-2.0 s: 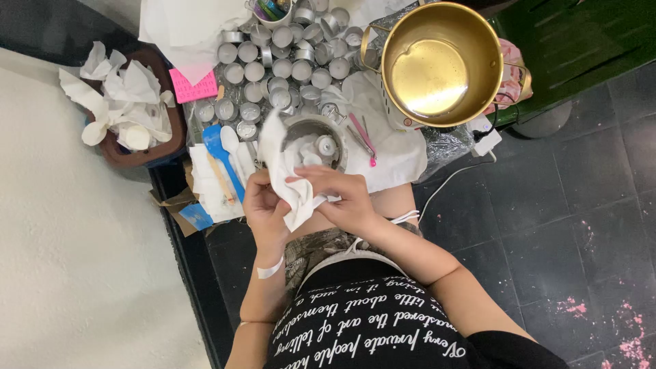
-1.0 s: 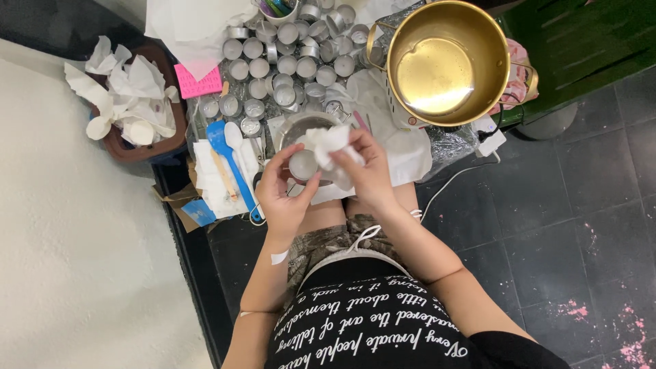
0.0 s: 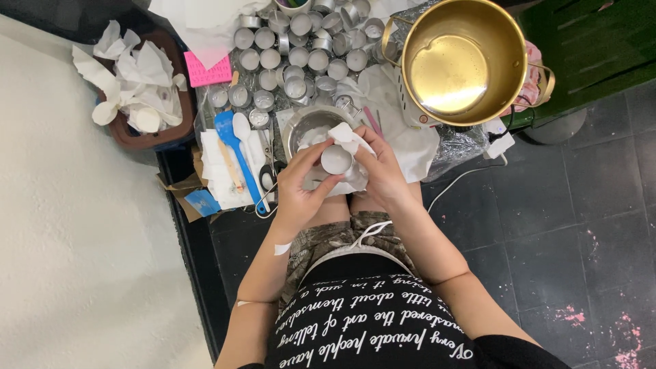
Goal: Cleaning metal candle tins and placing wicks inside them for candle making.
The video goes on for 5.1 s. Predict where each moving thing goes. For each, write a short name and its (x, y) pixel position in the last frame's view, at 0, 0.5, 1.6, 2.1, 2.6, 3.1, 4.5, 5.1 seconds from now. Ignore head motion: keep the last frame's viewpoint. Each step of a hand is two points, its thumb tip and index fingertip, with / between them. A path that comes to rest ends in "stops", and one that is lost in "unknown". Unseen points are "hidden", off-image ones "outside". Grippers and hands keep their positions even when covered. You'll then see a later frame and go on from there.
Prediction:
white paper tissue: (348, 144) (345, 150) (339, 141) (332, 152) (332, 154) (353, 142) (324, 186) (317, 184)
small round metal candle tin: (335, 159) (332, 157) (330, 159) (326, 166) (322, 173) (323, 162) (345, 171) (461, 65)
left hand: (344, 175)/(330, 140) (348, 169)/(323, 144) (346, 169)/(317, 144) (343, 166)/(312, 152) (342, 179)/(312, 161) (321, 174)/(313, 141) (351, 184)/(330, 164) (328, 190)/(296, 159)
right hand: (353, 144)/(350, 143) (353, 152)/(350, 146) (351, 163)/(349, 152) (348, 169)/(342, 157) (344, 173)/(342, 158) (379, 143)/(367, 124) (351, 176)/(353, 166) (469, 63)/(472, 57)

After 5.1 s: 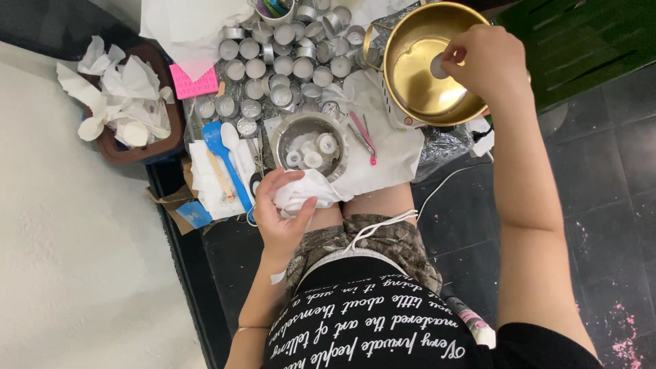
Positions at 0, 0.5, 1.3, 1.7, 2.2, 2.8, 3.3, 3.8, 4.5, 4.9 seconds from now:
small round metal candle tin: hidden hidden hidden hidden (310, 42) (317, 164) (314, 167) (320, 169) (309, 160) (317, 160)
left hand: (316, 197)/(281, 168) (306, 198)/(277, 173) (306, 192)/(300, 178) (285, 189)/(279, 177) (288, 186)/(281, 172) (328, 181)/(307, 144) (326, 181)/(304, 147) (330, 183)/(311, 150) (321, 172)/(300, 141) (322, 176)/(303, 144)
right hand: (448, 64)/(451, 58) (457, 81)/(464, 68) (327, 183)/(321, 167) (319, 113)/(311, 100) (315, 61)/(316, 55) (325, 168)/(321, 165) (333, 173)/(334, 158) (340, 175)/(341, 170) (335, 148)/(334, 141) (332, 162)/(332, 151)

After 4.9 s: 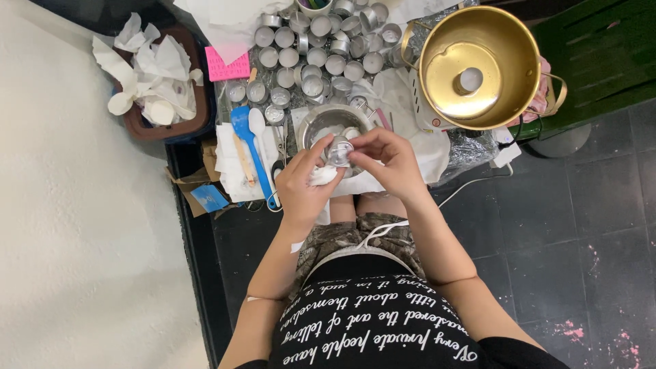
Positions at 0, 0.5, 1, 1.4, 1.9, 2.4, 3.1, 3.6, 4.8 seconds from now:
white paper tissue: (323, 178) (336, 234) (349, 206) (350, 199) (349, 199) (345, 169) (344, 155) (347, 155) (358, 159)
small round metal candle tin: (339, 153) (372, 138) (363, 139) (347, 143) (340, 145) (313, 152) (326, 153) hidden hidden
left hand: (343, 169)/(330, 135) (341, 217)/(357, 197) (344, 163)/(346, 156) (344, 157)/(329, 141) (335, 157)/(324, 141) (320, 152)/(314, 150) (320, 165)/(326, 150) (339, 181)/(329, 163) (354, 177)/(348, 147)
right hand: (353, 157)/(355, 146) (385, 135)/(370, 133) (381, 140)/(377, 139) (362, 150)/(365, 142) (347, 187)/(356, 136) (367, 151)/(372, 135) (340, 165)/(358, 138) (344, 175)/(349, 134) (357, 151)/(360, 142)

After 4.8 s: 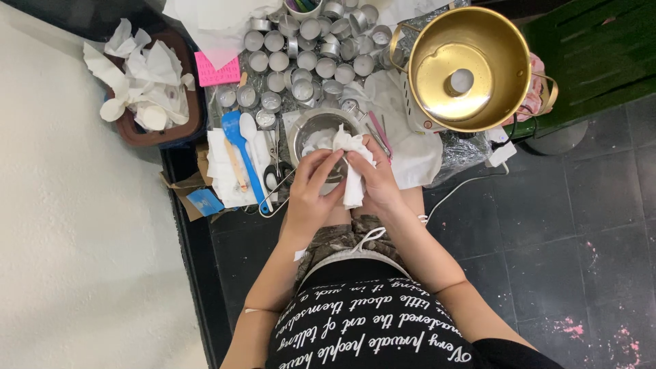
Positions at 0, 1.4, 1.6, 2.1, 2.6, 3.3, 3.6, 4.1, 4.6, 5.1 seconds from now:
white paper tissue: (353, 162) (357, 177) (360, 182) (359, 183) (353, 186) (357, 181) (359, 182) (377, 175) (379, 170) (385, 173)
small round metal candle tin: hidden hidden (344, 166) (335, 165) (347, 163) (342, 164) (334, 160) (327, 150) (336, 156) (344, 164)
left hand: (348, 181)/(340, 151) (348, 180)/(340, 150) (352, 194)/(343, 152) (342, 182)/(329, 150) (345, 181)/(340, 153) (347, 182)/(337, 158) (344, 170)/(327, 150) (315, 159)/(324, 135) (335, 173)/(334, 138) (346, 181)/(341, 147)
right hand: (351, 154)/(354, 145) (357, 169)/(359, 153) (354, 165)/(356, 154) (349, 161)/(348, 150) (352, 177)/(343, 154) (358, 178)/(349, 145) (359, 173)/(354, 152) (355, 174)/(355, 161) (356, 167)/(357, 155) (362, 171)/(366, 163)

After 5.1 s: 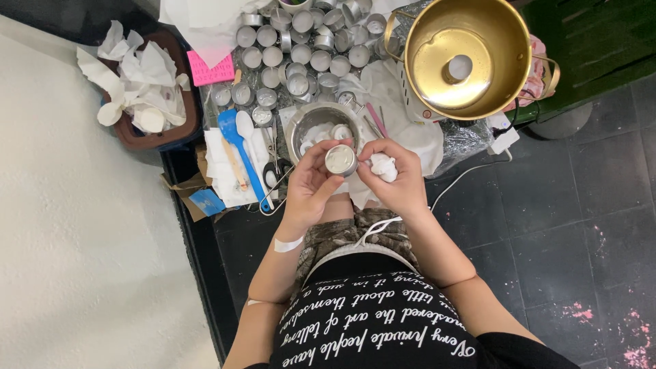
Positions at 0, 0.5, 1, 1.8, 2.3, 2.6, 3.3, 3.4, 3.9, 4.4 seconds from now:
white paper tissue: (382, 167) (382, 169) (351, 157) (364, 166) (365, 148) (350, 170) (360, 166) stops
small round metal candle tin: (340, 160) (339, 162) (304, 143) (326, 158) (327, 159) (330, 161) (335, 168) (334, 169) (335, 168) (334, 161)
left hand: (343, 177)/(337, 142) (340, 178)/(336, 144) (289, 148)/(309, 134) (337, 171)/(324, 146) (341, 171)/(318, 150) (348, 176)/(339, 148) (340, 181)/(329, 150) stops
right hand: (359, 166)/(363, 158) (357, 167)/(366, 164) (334, 160)/(343, 153) (346, 155)/(342, 145) (351, 165)/(363, 116) (343, 174)/(335, 138) (347, 165)/(344, 148) (348, 166)/(342, 151) (344, 179)/(339, 169) (347, 167)/(342, 156)

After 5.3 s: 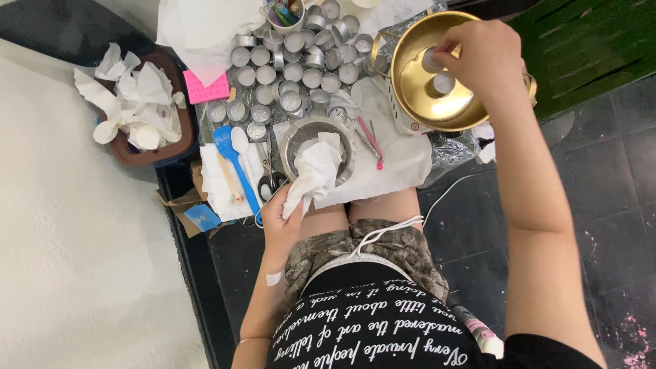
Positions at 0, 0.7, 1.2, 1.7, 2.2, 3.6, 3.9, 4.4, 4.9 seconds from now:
white paper tissue: (314, 174) (318, 174) (307, 193) (305, 200) (303, 198) (250, 144) (249, 144) (254, 117) (254, 117)
small round metal candle tin: (433, 60) (420, 65) stops
small round metal candle tin: (348, 73) (348, 73) (348, 73) (348, 73) (348, 73) hidden hidden (282, 126) (297, 157)
left hand: (301, 196)/(300, 182) (304, 198)/(303, 183) (303, 200)/(300, 185) (304, 197)/(305, 185) (300, 195)/(301, 181) (245, 156)/(232, 148) (248, 159)/(232, 148) (287, 150)/(265, 111) (302, 170)/(293, 140)
right hand: (437, 56)/(444, 49) (429, 53)/(437, 42) (318, 194)/(309, 175) (318, 202)/(322, 191) (323, 202)/(324, 192) (332, 59)/(332, 62) (332, 63)/(332, 57) (295, 124)/(297, 115) (313, 158)/(313, 152)

